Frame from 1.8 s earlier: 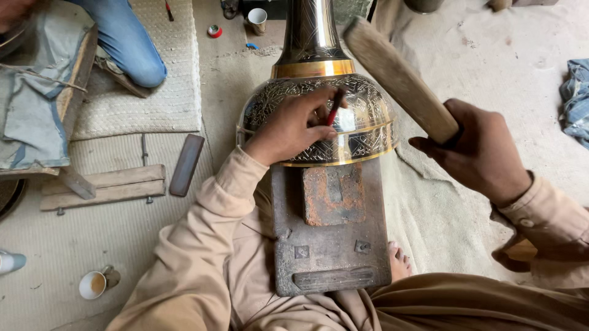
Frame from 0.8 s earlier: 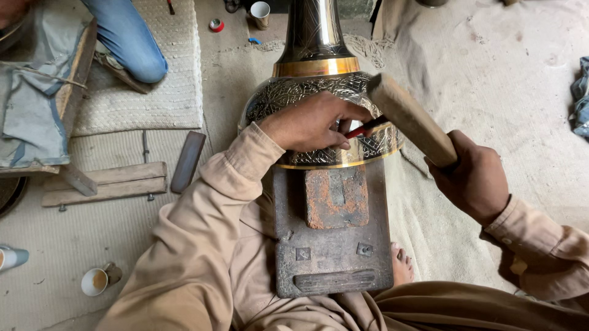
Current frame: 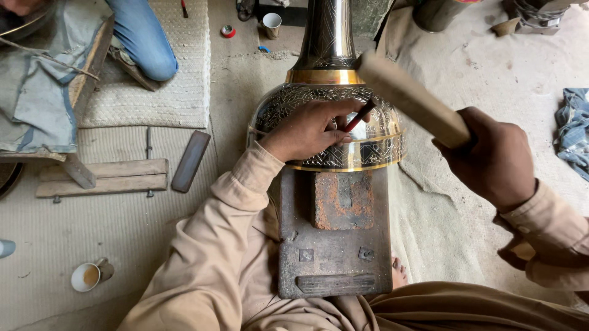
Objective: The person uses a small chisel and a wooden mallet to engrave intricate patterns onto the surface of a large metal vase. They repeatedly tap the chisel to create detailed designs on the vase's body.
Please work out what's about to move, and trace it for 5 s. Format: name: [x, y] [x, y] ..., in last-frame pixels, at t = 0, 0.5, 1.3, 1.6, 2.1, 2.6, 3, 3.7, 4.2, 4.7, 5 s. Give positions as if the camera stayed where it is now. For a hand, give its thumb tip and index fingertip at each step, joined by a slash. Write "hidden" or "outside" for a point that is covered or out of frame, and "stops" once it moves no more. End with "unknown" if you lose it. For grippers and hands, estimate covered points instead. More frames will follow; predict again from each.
small red-handled chisel: [359, 116] [331, 108] [316, 117] [319, 116] [329, 118] [316, 127] [326, 122] [323, 129] [330, 132] [328, 124] [338, 116]
wooden stick mallet: [428, 110] [409, 72] [413, 96] [408, 91] [440, 107] [436, 110] [447, 105] [412, 110] [443, 117] [405, 102] [415, 90]
left hand: [355, 140]/[372, 102] [343, 128]/[335, 98] [334, 122]/[318, 115] [338, 126]/[324, 121] [345, 134]/[332, 122] [336, 134]/[320, 127] [343, 135]/[329, 128] [342, 137]/[329, 130] [347, 141]/[334, 136] [345, 135]/[333, 126] [351, 133]/[343, 113]
right hand: [437, 144]/[449, 130] [430, 88]/[435, 85] [396, 85]/[410, 76] [414, 85]/[409, 82] [436, 101]/[441, 104] [408, 98]/[431, 81] [430, 92]/[440, 79] [419, 103]/[416, 93] [425, 104]/[434, 100] [435, 126]/[432, 101] [431, 118]/[438, 91]

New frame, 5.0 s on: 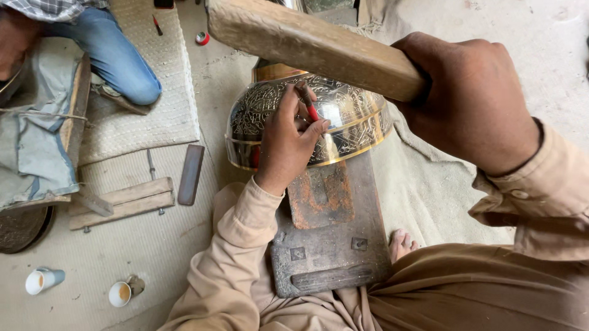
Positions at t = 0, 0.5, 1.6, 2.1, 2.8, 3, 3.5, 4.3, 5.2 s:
small red-handled chisel: [309, 105] [313, 103] [357, 117] [358, 119] [355, 124] [350, 119] [356, 140] [347, 131] [314, 84]
wooden stick mallet: [368, 64] [394, 55] [427, 107] [418, 117] [441, 118] [442, 114] [403, 142] [403, 135] [442, 48]
left hand: [328, 120]/[313, 100] [332, 121]/[319, 101] [351, 141]/[367, 115] [352, 142]/[367, 116] [341, 145]/[361, 124] [342, 144]/[354, 116] [338, 151]/[363, 134] [335, 151]/[353, 130] [328, 109]/[320, 79]
right hand: [395, 93]/[394, 61] [427, 56]/[423, 48] [415, 149]/[423, 138] [409, 151]/[420, 148] [407, 156]/[418, 155] [411, 157]/[424, 154] [408, 163]/[414, 159] [412, 163]/[418, 155] [455, 117]/[473, 94]

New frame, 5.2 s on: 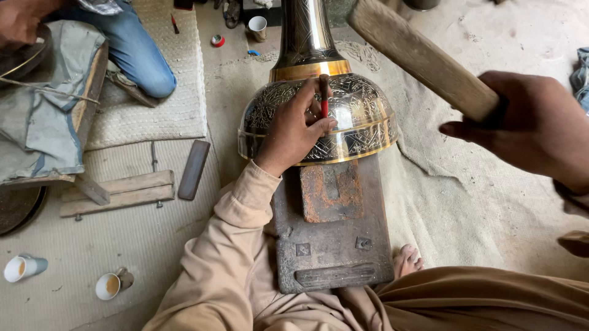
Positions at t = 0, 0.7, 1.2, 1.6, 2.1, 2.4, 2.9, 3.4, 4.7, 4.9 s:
small red-handled chisel: [324, 97] [357, 116] [321, 105] [306, 111] [296, 124] [307, 114] [358, 107] [334, 95] [362, 105] [369, 106]
wooden stick mallet: [442, 74] [426, 98] [413, 85] [406, 80] [375, 86] [416, 84] [431, 80] [437, 87] [433, 106] [434, 110]
left hand: [336, 121]/[331, 93] [348, 138]/[365, 114] [335, 124]/[328, 109] [328, 123]/[312, 115] [320, 123]/[305, 125] [328, 122]/[314, 118] [354, 131]/[363, 113] [345, 120]/[346, 99] [360, 130]/[368, 97] [363, 130]/[374, 101]
right hand: [452, 136]/[467, 117] [424, 146]/[431, 131] [441, 87]/[440, 82] [401, 66]/[409, 69] [377, 75]/[393, 71] [402, 78]/[423, 76] [440, 122]/[447, 102] [431, 139]/[442, 116] [449, 137]/[457, 121] [448, 147]/[458, 128]

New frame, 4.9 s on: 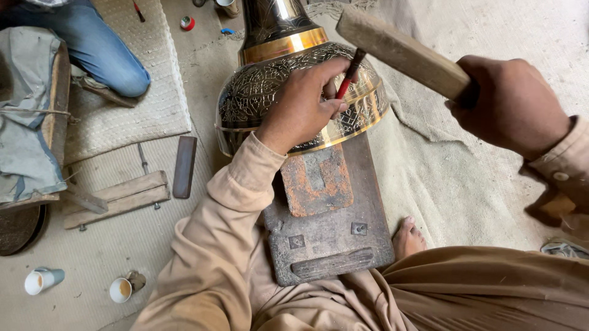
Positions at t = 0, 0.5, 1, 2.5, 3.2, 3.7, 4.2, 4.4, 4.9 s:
small red-handled chisel: [349, 75] [358, 91] [372, 110] [303, 107] [330, 72] [352, 74] [318, 80] [315, 80] [307, 92]
wooden stick mallet: [425, 66] [430, 86] [439, 93] [427, 73] [424, 51] [425, 55] [414, 48] [414, 32] [436, 54]
left hand: [347, 104]/[354, 68] [349, 120]/[365, 84] [351, 132]/[382, 111] [322, 108]/[305, 107] [339, 94]/[333, 51] [348, 102]/[354, 65] [332, 100]/[321, 73] [331, 96]/[320, 76] [328, 101]/[309, 89]
right hand: [445, 106]/[455, 83] [433, 129]/[443, 115] [421, 143]/[436, 132] [434, 58]/[438, 50] [442, 70]/[445, 50] [427, 97]/[435, 75] [427, 89]/[438, 56] [426, 66]/[435, 41] [443, 49]/[438, 42]

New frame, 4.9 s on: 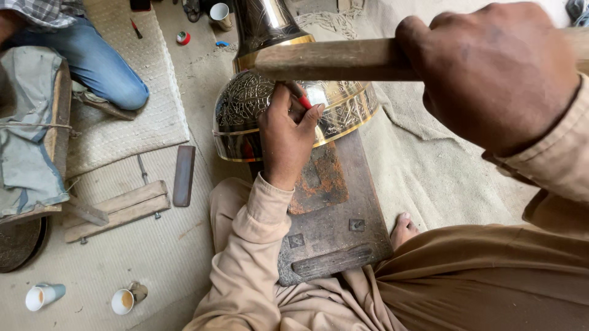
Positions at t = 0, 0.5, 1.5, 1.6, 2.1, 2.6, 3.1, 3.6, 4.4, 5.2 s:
small red-handled chisel: [301, 97] [299, 110] [303, 110] [301, 106] [337, 80] [359, 89] [342, 77] [313, 86] [303, 95] [329, 86]
wooden stick mallet: [419, 57] [405, 74] [427, 72] [410, 72] [428, 65] [411, 80] [415, 62] [424, 53] [394, 43] [429, 58]
left hand: [321, 105]/[303, 94] [317, 111]/[301, 110] [320, 109]/[305, 106] [320, 108]/[303, 105] [344, 106]/[343, 76] [349, 115]/[363, 91] [348, 100]/[350, 74] [328, 100]/[318, 76] [323, 104]/[307, 99] [336, 107]/[335, 81]
right hand: [425, 52]/[420, 45] [403, 75]/[395, 61] [403, 72]/[418, 57] [419, 62]/[420, 55] [452, 85]/[450, 75] [420, 132]/[428, 113] [419, 116]/[431, 99] [425, 52]/[425, 41] [420, 39]/[421, 37] [428, 63]/[427, 58]

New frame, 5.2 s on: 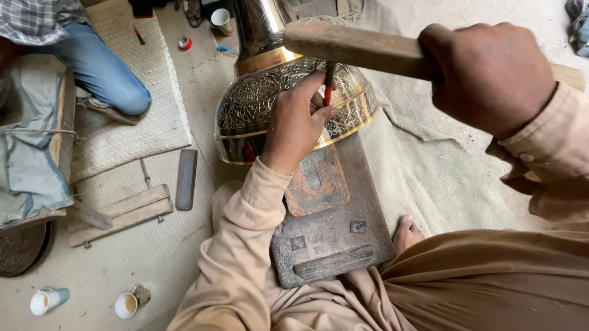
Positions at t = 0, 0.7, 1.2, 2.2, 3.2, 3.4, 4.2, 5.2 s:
small red-handled chisel: [329, 87] [357, 91] [358, 92] [303, 102] [308, 108] [320, 95] [310, 91] [318, 89]
wooden stick mallet: [428, 59] [420, 59] [401, 67] [370, 45] [407, 70] [398, 66] [398, 47] [416, 60]
left hand: [336, 109]/[334, 82] [352, 118]/[356, 95] [352, 118]/[354, 96] [325, 110]/[307, 100] [327, 111]/[311, 102] [334, 109]/[322, 86] [329, 105]/[312, 90] [330, 99]/[326, 82]
right hand: [427, 63]/[426, 59] [409, 111]/[416, 95] [401, 112]/[409, 92] [410, 53]/[408, 46] [412, 58]/[408, 52] [412, 68]/[404, 53] [422, 54]/[413, 39] [441, 97]/[442, 73]

